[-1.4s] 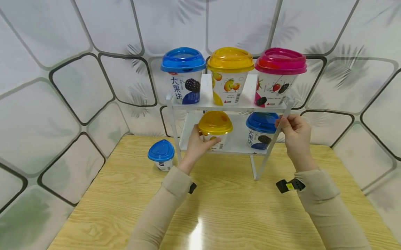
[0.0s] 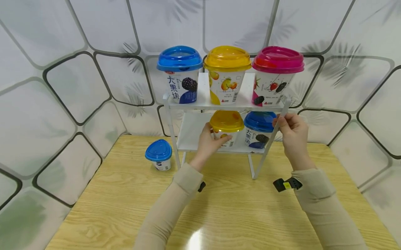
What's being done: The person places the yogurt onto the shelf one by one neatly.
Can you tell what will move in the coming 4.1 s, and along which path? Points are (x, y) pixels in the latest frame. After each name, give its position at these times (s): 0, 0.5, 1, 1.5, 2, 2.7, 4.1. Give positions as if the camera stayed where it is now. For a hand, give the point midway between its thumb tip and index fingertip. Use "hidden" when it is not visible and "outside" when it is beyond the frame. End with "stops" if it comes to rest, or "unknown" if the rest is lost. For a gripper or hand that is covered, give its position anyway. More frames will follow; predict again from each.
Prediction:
left hand: (223, 129) (224, 129) (223, 128) (223, 128) (222, 129) (217, 140) (175, 164)

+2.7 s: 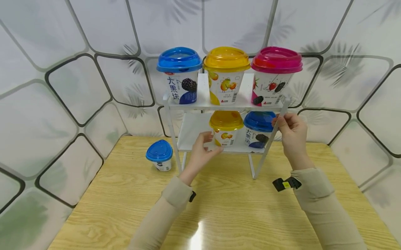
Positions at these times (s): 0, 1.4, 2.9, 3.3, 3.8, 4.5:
left hand: (217, 140) (176, 164) (159, 157) (161, 156) (163, 154) (155, 152)

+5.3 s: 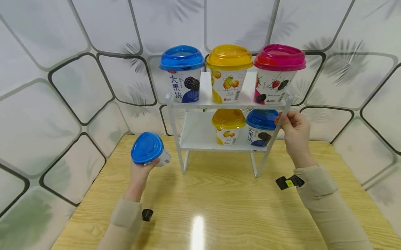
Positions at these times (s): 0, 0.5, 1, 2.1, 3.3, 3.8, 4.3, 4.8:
blue-lidded yogurt cup: (150, 150) (162, 153) (185, 150) (199, 133) (197, 129) (194, 127) (192, 126) hidden
left hand: (152, 151) (165, 156) (185, 151) (198, 138) (209, 149) (210, 145) (200, 141) unknown

